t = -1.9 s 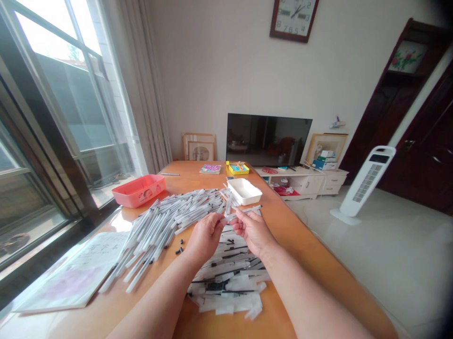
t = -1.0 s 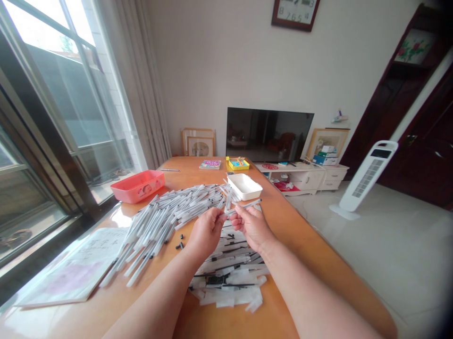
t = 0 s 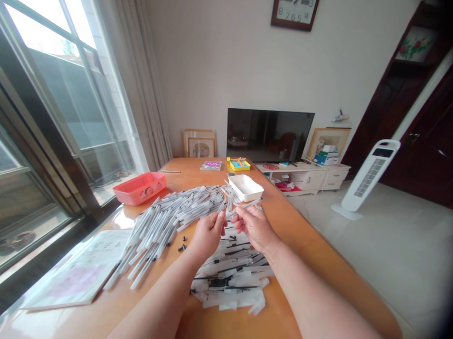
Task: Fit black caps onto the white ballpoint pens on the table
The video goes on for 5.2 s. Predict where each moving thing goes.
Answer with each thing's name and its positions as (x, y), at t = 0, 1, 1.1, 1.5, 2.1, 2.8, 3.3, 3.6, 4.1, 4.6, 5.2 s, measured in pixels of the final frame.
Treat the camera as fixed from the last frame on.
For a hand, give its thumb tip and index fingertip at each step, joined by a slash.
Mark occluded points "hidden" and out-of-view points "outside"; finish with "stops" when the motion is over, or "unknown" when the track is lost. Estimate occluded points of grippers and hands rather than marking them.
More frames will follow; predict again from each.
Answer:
white ballpoint pen: (242, 208) (240, 211) (241, 210) (244, 208) (243, 213) (228, 221) (221, 221) (223, 222) (224, 224) (234, 234) (239, 225)
left hand: (226, 214)/(225, 228) (223, 215)/(224, 230) (226, 219)/(225, 227) (230, 222)/(230, 229) (231, 223)/(231, 231) (225, 215)/(232, 218) (211, 210)/(214, 205) (213, 209)/(213, 213) (211, 208)/(212, 210) (197, 201)/(198, 208) (202, 204)/(203, 210)
right hand: (238, 207)/(236, 214) (236, 209)/(235, 219) (236, 208)/(236, 219) (239, 207)/(237, 218) (240, 208)/(238, 218) (225, 224)/(227, 239) (225, 225)/(221, 238) (224, 224)/(224, 238) (223, 225)/(223, 240) (222, 229)/(228, 242) (233, 222)/(231, 223)

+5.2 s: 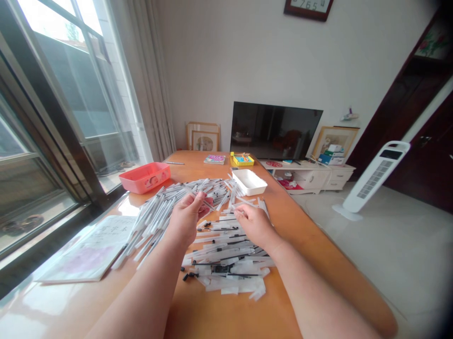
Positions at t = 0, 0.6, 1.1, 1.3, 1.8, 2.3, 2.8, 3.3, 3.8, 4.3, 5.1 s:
white ballpoint pen: (242, 217) (241, 213) (241, 214) (241, 213) (239, 213) (239, 213) (240, 214) (239, 213) (239, 213) (238, 211) (240, 201)
left hand: (206, 193)/(207, 199) (227, 216)/(229, 214) (227, 219)/(223, 224) (226, 219)/(222, 224) (225, 220)/(225, 221) (224, 220)/(225, 221) (224, 221)/(222, 226) (227, 225)/(224, 232) (230, 223)/(226, 228) (226, 221)/(226, 224) (203, 202)/(202, 197)
right hand: (236, 213)/(234, 214) (240, 203)/(242, 218) (237, 210)/(242, 220) (238, 210)/(240, 217) (238, 208)/(240, 218) (238, 210)/(240, 220) (237, 212)/(240, 220) (238, 210)/(239, 216) (239, 208)/(239, 213) (238, 213)/(234, 207) (237, 211)/(239, 211)

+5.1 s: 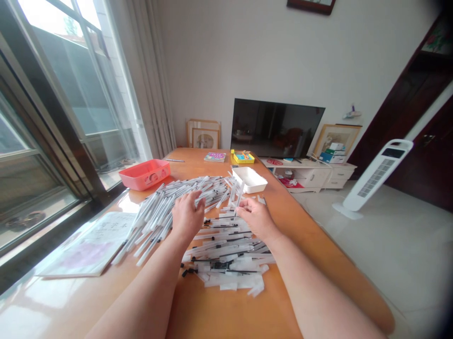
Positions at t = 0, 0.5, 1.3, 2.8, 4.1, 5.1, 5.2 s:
white ballpoint pen: (239, 199) (265, 183) hidden hidden hidden hidden hidden
white ballpoint pen: hidden hidden hidden (252, 206) (248, 198) (253, 197) (254, 197)
left hand: (203, 199)/(202, 194) (207, 210)/(206, 212) (193, 209)/(195, 210) (199, 198)/(196, 201) (231, 208)/(229, 216) (234, 207)/(230, 216) (234, 205)/(231, 217)
right hand: (237, 208)/(238, 209) (256, 191)/(258, 192) (257, 213)/(257, 215) (248, 201)/(249, 204) (247, 193)/(240, 201) stops

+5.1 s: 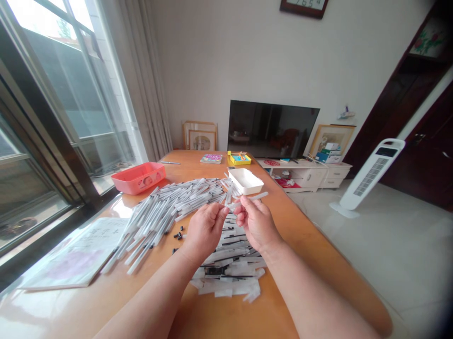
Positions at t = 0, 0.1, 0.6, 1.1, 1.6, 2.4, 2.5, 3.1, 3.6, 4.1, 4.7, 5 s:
right hand: (243, 196)/(238, 203) (244, 196)/(238, 203) (242, 197)/(236, 205) (243, 195)/(239, 203) (242, 197)/(237, 204) (237, 198)/(239, 214) (237, 198)/(239, 214) (234, 204)/(236, 221) (238, 199)/(242, 215) (237, 201)/(239, 220) (239, 197)/(238, 213) (239, 199)/(236, 209)

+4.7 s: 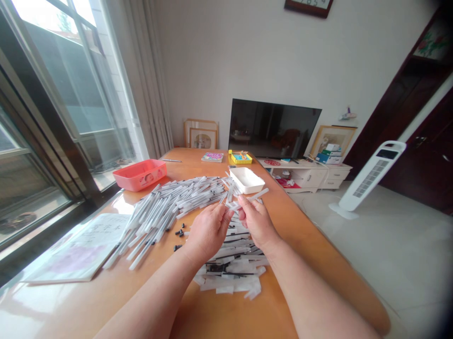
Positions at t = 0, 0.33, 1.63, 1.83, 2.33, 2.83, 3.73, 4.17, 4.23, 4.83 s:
white ballpoint pen: (248, 200) (250, 197) (220, 214) (220, 213) (220, 214) (227, 219) (219, 219) (225, 222) (224, 222) (215, 217)
left hand: (232, 214)/(227, 225) (233, 208)/(230, 223) (216, 199)/(218, 202) (209, 195)/(210, 195) (213, 198)/(215, 202) (213, 197)/(212, 207) (210, 197)/(212, 202) (212, 196)/(209, 206) (211, 196)/(209, 206) (207, 196)/(212, 198)
right hand: (241, 195)/(240, 211) (241, 197)/(239, 207) (227, 210)/(227, 220) (226, 212)/(220, 222) (223, 215)/(220, 225) (219, 218)/(222, 228) (218, 217)/(216, 233) (215, 220)/(220, 228) (214, 220)/(219, 230) (219, 218)/(218, 234)

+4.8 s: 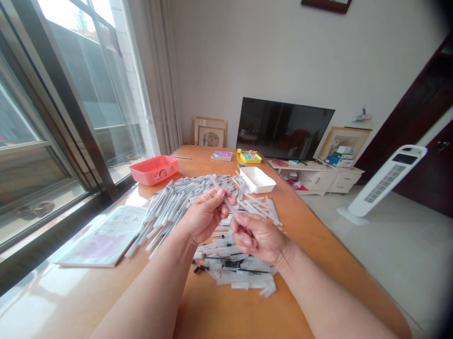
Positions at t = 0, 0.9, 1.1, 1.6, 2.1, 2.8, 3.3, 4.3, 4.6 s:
white ballpoint pen: (234, 213) (231, 213) (233, 214) (246, 230) (257, 212) (247, 207) hidden hidden hidden
white ballpoint pen: hidden hidden hidden hidden hidden hidden hidden (256, 208) (243, 199)
left hand: (227, 192)/(231, 195) (225, 191)/(231, 191) (224, 191)/(226, 195) (206, 181)/(204, 193) (217, 188)/(217, 196) (238, 217)/(239, 220) (203, 204)/(204, 203) (202, 209)/(201, 212) (231, 210)/(226, 211)
right hand: (238, 214)/(237, 230) (235, 215)/(232, 231) (235, 215)/(232, 229) (231, 220)/(238, 231) (250, 213)/(254, 222) (244, 209)/(241, 205) (264, 205)/(265, 205) (257, 208)/(259, 213) (255, 200)/(250, 203)

